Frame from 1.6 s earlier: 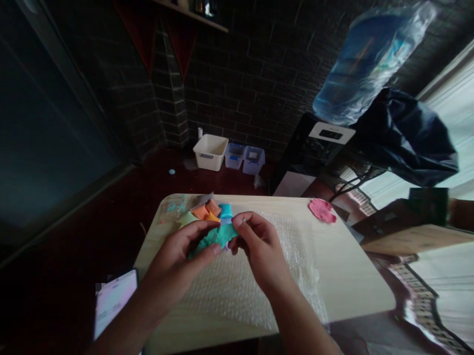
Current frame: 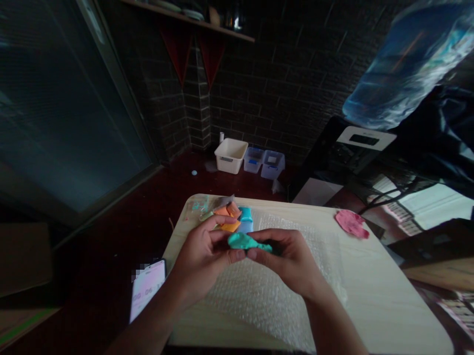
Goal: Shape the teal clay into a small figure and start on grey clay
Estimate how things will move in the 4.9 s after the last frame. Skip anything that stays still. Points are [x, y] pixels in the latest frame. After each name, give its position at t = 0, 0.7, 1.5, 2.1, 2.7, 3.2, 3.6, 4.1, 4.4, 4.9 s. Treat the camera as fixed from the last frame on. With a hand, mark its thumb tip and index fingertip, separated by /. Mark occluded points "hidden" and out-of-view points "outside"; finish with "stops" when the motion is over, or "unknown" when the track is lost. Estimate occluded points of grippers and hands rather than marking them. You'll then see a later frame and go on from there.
teal clay: [246, 243] [250, 227] [249, 259] [244, 244] [245, 255] [247, 260] [242, 254] [237, 245] [222, 233] [243, 248]
left hand: [251, 251]/[237, 223] [243, 233]/[232, 224] [245, 239]/[238, 215] [251, 241]/[245, 224] [251, 241]/[249, 239] [254, 248]/[252, 245] [254, 248]/[250, 250] [235, 226]/[246, 227] [229, 219]/[231, 210] [253, 252]/[243, 212]
right hand: [246, 254]/[243, 241] [255, 232]/[259, 220] [243, 245]/[242, 244] [247, 233]/[246, 233] [251, 230]/[247, 227] [258, 225]/[253, 239] [243, 239]/[244, 240] [255, 239]/[248, 231] [237, 258]/[224, 240] [246, 246]/[243, 222]

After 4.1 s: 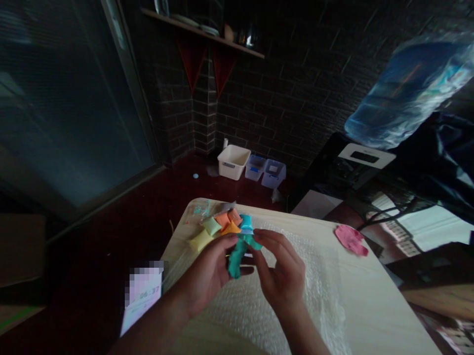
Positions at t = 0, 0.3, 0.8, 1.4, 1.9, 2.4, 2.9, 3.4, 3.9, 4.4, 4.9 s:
teal clay: [240, 252] [226, 240] [246, 257] [254, 250] [249, 245] [252, 248] [262, 262] [263, 253] [271, 259] [254, 250] [262, 262]
left hand: [239, 234]/[249, 235] [234, 226]/[236, 218] [256, 261]/[247, 220] [260, 256]/[257, 240] [248, 240]/[245, 231] [249, 245]/[247, 236] [257, 255]/[248, 246] [255, 257]/[256, 232] [264, 260]/[263, 257] [266, 256]/[262, 250] [269, 264]/[272, 262]
right hand: [258, 248]/[252, 239] [239, 266]/[229, 247] [250, 255]/[248, 230] [265, 236]/[261, 237] [259, 240]/[251, 239] [256, 243]/[251, 237] [278, 235]/[265, 250] [258, 234]/[255, 226] [282, 229]/[263, 251] [264, 247]/[247, 228] [262, 257]/[245, 236]

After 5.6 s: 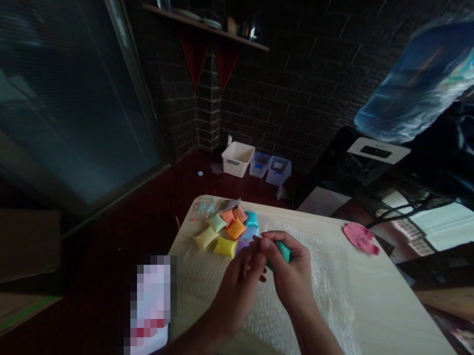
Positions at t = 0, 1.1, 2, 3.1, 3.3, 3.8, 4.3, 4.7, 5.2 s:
teal clay: [280, 253] [264, 255] [268, 260] [288, 254] [257, 255] [227, 263] [228, 251] [260, 251] [267, 268]
left hand: [266, 255]/[269, 247] [260, 261]/[258, 250] [264, 248]/[271, 261] [258, 252]/[259, 254] [240, 234]/[254, 240] [224, 226]/[236, 244] [219, 228]/[236, 240] [247, 246]/[248, 226] [244, 247]/[254, 252]
right hand: [265, 242]/[263, 241] [248, 245]/[246, 243] [271, 237]/[259, 249] [293, 222]/[287, 251] [265, 245]/[249, 230] [280, 245]/[259, 226] [264, 241]/[247, 231] [262, 236]/[255, 236] [255, 245]/[256, 273]

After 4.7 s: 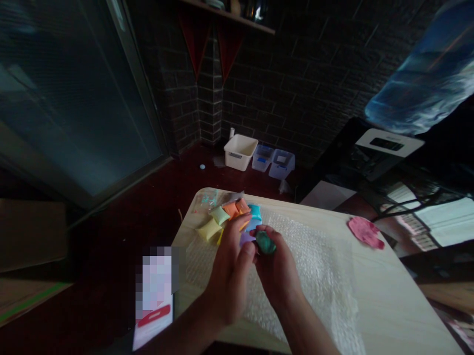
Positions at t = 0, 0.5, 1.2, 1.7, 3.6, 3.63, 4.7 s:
teal clay: [265, 244] [273, 260] [234, 256] [232, 241] [248, 264] [249, 265] [246, 258]
left hand: [252, 239]/[253, 218] [249, 239]/[259, 244] [239, 220]/[243, 250] [227, 216]/[244, 237] [255, 234]/[262, 225] [254, 232]/[261, 222] [247, 227]/[251, 214]
right hand: [267, 229]/[260, 229] [260, 237]/[261, 265] [266, 246]/[257, 214] [265, 234]/[247, 223] [235, 289]/[240, 230] [247, 278]/[250, 226] [245, 277]/[244, 229]

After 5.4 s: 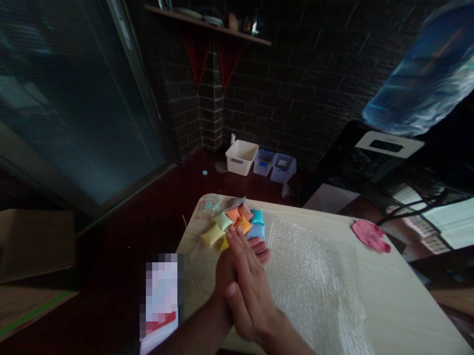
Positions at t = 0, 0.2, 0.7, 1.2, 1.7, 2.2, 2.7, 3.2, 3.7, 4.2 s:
teal clay: [252, 259] [253, 259] [255, 257] [258, 260] [262, 264] [245, 257] [245, 259] [245, 261] [245, 262] hidden
right hand: [225, 285]/[230, 238] [221, 292]/[223, 240] [258, 238]/[246, 228] [239, 270]/[229, 238] [265, 233]/[239, 236] [246, 256]/[239, 232] [238, 268]/[233, 234] [266, 235]/[239, 232] [241, 268]/[237, 238] [236, 276]/[225, 243]

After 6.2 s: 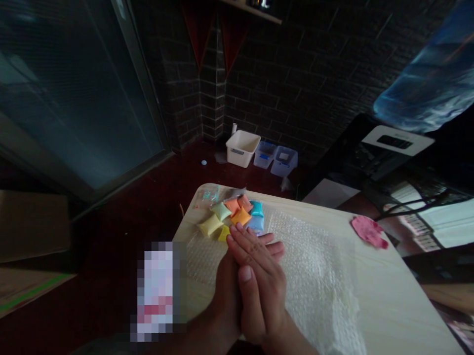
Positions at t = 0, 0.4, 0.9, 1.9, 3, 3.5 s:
teal clay: hidden [247, 257] [253, 242] hidden [250, 266] [252, 267]
right hand: [239, 275]/[227, 238] [251, 262]/[243, 221] [257, 235]/[243, 234] [242, 258]/[233, 227] [242, 275]/[234, 238] [263, 253]/[249, 224]

